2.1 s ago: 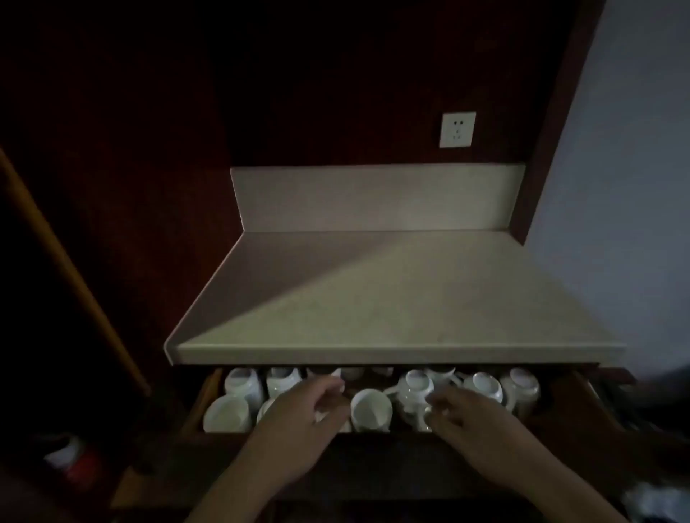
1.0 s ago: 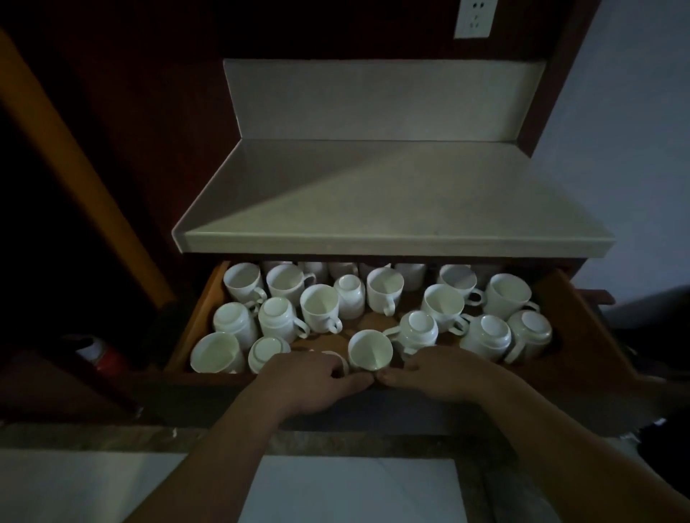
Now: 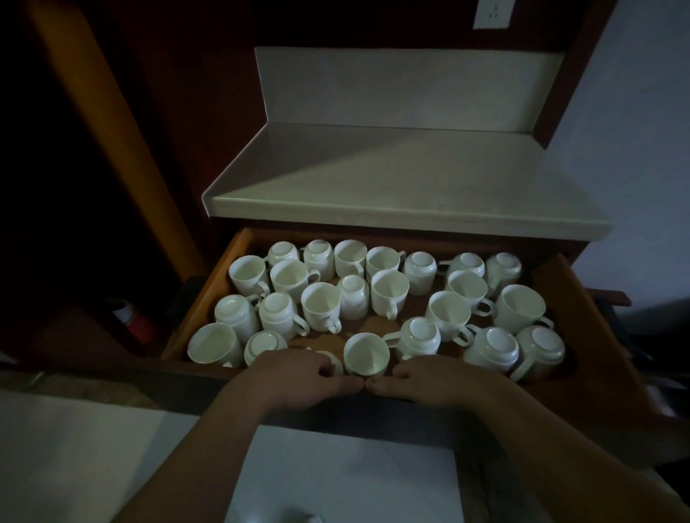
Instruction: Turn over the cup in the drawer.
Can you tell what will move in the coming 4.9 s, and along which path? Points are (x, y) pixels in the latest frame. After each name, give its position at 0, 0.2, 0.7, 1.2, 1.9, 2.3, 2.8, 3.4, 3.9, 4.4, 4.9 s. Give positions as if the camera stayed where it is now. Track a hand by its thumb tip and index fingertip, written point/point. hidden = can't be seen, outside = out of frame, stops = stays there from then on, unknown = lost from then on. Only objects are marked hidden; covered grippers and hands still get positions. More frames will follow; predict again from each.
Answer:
white ceramic cup: (282, 256) (282, 256) (282, 256) (278, 246) (284, 249) (283, 258) (284, 259) (262, 248) (262, 248) (262, 248) (285, 262)
white ceramic cup: (318, 259) (318, 259) (318, 259) (311, 247) (314, 255) (315, 270) (310, 267) (294, 207) (291, 214) (316, 235) (336, 246)
left hand: (366, 377)/(329, 392) (362, 379)/(335, 392) (288, 290)/(286, 286) (280, 252)/(278, 243) (294, 250)/(283, 250) (293, 262)/(287, 257) (291, 269)/(285, 265) (270, 199)/(290, 211) (289, 202)/(291, 192) (288, 217)/(292, 219) (299, 268)/(286, 265)
right hand: (369, 381)/(393, 393) (368, 381)/(390, 390) (335, 316)/(342, 316) (293, 270)/(305, 254) (323, 266)/(306, 240) (319, 278)/(307, 256) (307, 269)/(298, 245) (299, 219)/(299, 178) (280, 219)/(290, 163) (297, 237)/(315, 201) (317, 249)/(336, 209)

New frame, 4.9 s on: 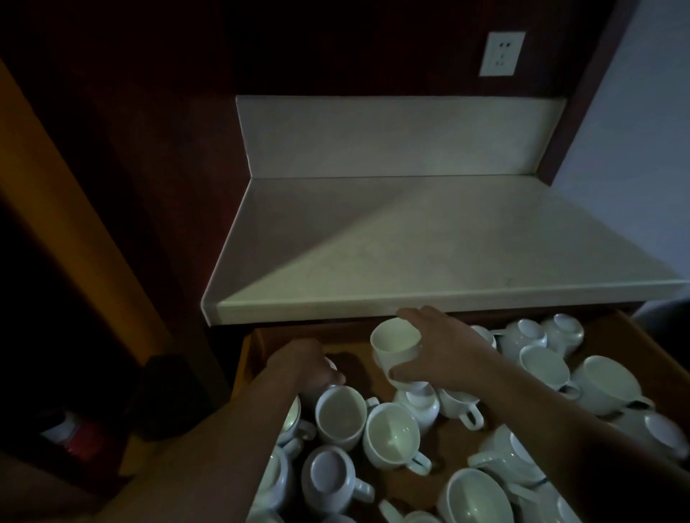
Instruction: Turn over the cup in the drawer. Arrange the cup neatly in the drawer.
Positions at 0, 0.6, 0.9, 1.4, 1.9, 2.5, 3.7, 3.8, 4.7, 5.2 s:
white ceramic cup: (323, 373) (316, 367) (311, 345) (317, 341) (320, 361) (299, 354) (308, 356) (307, 356) (300, 355) (294, 349)
white ceramic cup: (400, 352) (399, 356) (398, 355) (382, 347) (376, 348) (378, 349) (358, 360) (355, 359) (344, 355) (338, 349)
left hand: (343, 378)/(320, 373) (325, 382)/(314, 352) (308, 342)/(295, 322) (307, 345)/(311, 336) (335, 370)/(323, 334) (319, 372)/(282, 329) (318, 377)/(298, 342) (316, 375)/(295, 341) (295, 366)/(304, 339) (284, 365)/(300, 352)
right hand: (388, 369)/(393, 303) (385, 376)/(395, 331) (386, 370)/(395, 346) (372, 349)/(379, 336) (362, 348)/(372, 334) (366, 350)/(378, 329) (342, 373)/(374, 331) (339, 372)/(369, 327) (330, 370)/(351, 332) (330, 359)/(353, 324)

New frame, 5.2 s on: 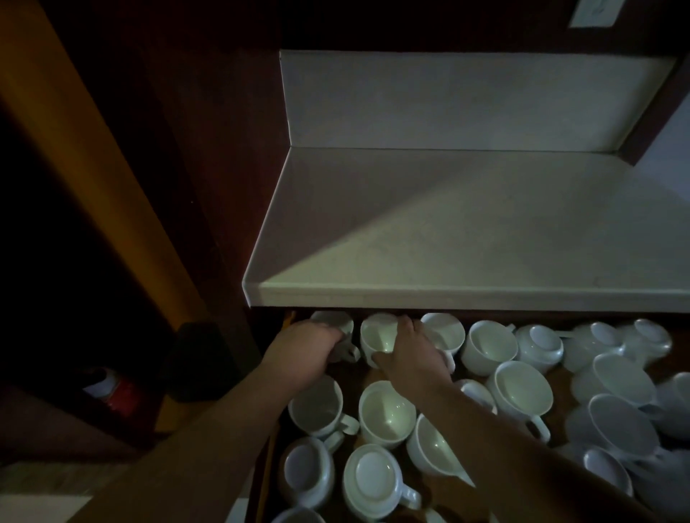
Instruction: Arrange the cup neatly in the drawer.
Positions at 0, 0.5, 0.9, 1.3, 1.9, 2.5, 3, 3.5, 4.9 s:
white ceramic cup: (442, 335) (442, 335) (442, 335) (442, 335) (448, 338) (448, 338) (448, 334) (436, 332) (419, 337)
white ceramic cup: (489, 346) (489, 346) (485, 342) (485, 346) (489, 348) (495, 362) (492, 364) (487, 364) (467, 335)
left hand: (324, 353)/(341, 339) (333, 346)/(337, 341) (368, 347)/(365, 339) (448, 368)/(444, 362) (502, 422)/(489, 373) (502, 422)/(500, 396) (445, 376)/(460, 343) (426, 375)/(447, 348) (370, 349)/(379, 331)
right hand: (374, 350)/(400, 314) (370, 347)/(389, 317) (454, 346)/(457, 328) (491, 362)/(496, 345) (495, 364)/(501, 370) (498, 384)/(504, 383) (506, 379)/(492, 323) (491, 379)/(488, 336) (458, 349)/(476, 316)

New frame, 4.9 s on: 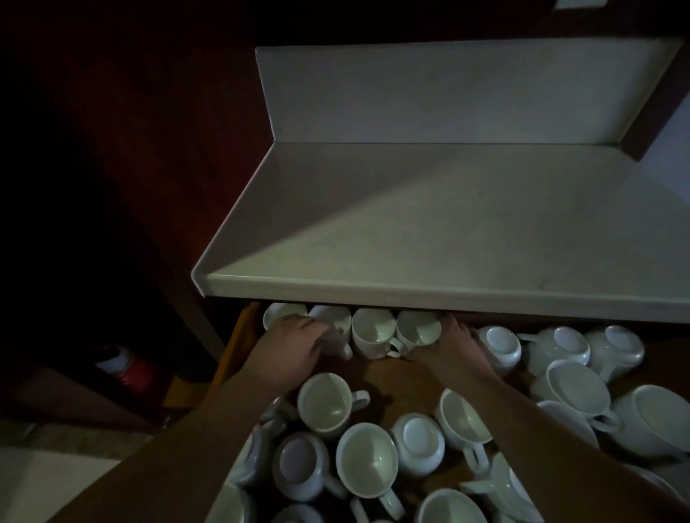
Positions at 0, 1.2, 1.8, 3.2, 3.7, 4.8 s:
white ceramic cup: (418, 333) (415, 337) (421, 335) (437, 343) (446, 356) (428, 337)
white ceramic cup: (498, 348) (498, 348) (498, 348) (539, 365) (518, 306) (511, 350)
left hand: (317, 342)/(330, 325) (295, 335)/(298, 325) (372, 357)/(380, 335) (451, 351)/(444, 324) (539, 321)/(524, 273) (433, 365)/(423, 357)
right hand: (404, 347)/(432, 315) (422, 354)/(432, 335) (431, 347)/(426, 341) (544, 381)/(558, 330) (539, 347)/(552, 271) (497, 366)/(517, 353)

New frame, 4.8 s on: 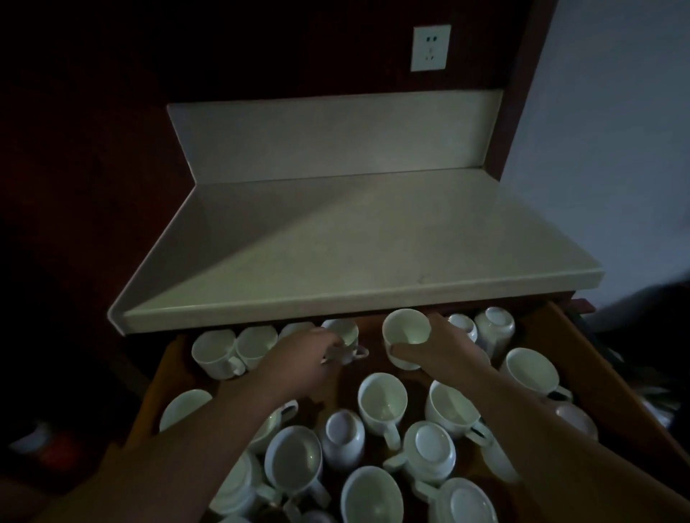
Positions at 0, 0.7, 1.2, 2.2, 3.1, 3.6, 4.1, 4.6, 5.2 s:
white ceramic cup: (406, 336) (388, 345) (380, 337) stops
white ceramic cup: (461, 328) (461, 328) (461, 328) (461, 328) (461, 328) (461, 328) (457, 334) (452, 336) (448, 329)
left hand: (344, 360)/(337, 356) (329, 350)/(337, 347) (332, 349)/(333, 351) (288, 358)/(301, 352) (490, 369)/(462, 347) (491, 372)/(459, 342) (474, 343)/(454, 318) (458, 340)/(460, 311) (474, 336)/(443, 306)
right hand: (391, 350)/(408, 337) (374, 351)/(388, 347) (369, 348)/(377, 336) (394, 341)/(395, 343) (491, 337)/(493, 308) (497, 338)/(490, 307) (501, 348)/(489, 313) (504, 350)/(495, 313) (473, 332)/(471, 308)

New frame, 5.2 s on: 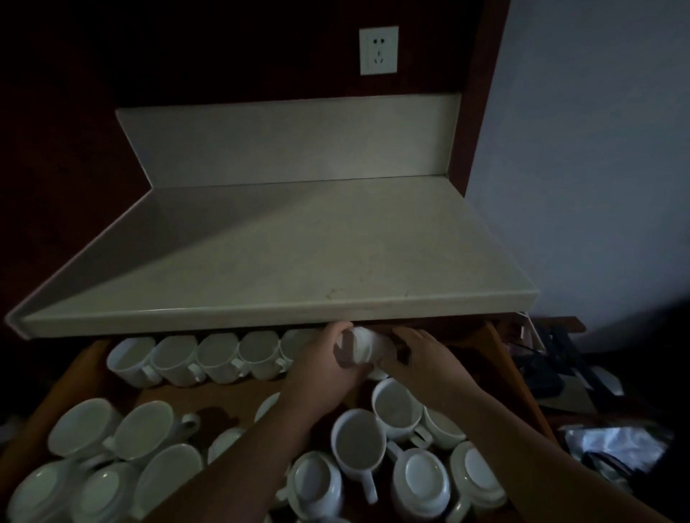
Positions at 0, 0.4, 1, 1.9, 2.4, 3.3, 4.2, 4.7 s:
white ceramic cup: (361, 348) (358, 343) (350, 347) (342, 346) (338, 346) (345, 348) (341, 336) hidden
white ceramic cup: hidden hidden (427, 362) (427, 362) (427, 362) (417, 356) (426, 349) (422, 335)
left hand: (376, 359)/(354, 324) (338, 337)/(346, 337) (297, 364)/(294, 366) (290, 360)/(294, 359) (293, 366)/(294, 365) (344, 374)/(344, 352) (383, 356)/(371, 330) (420, 349)/(405, 314)
right hand: (378, 355)/(388, 327) (359, 345)/(365, 332) (326, 344)/(354, 351) (321, 355)/(359, 333) (322, 350)/(352, 333) (400, 347)/(407, 350) (429, 331)/(435, 331) (442, 318)/(428, 319)

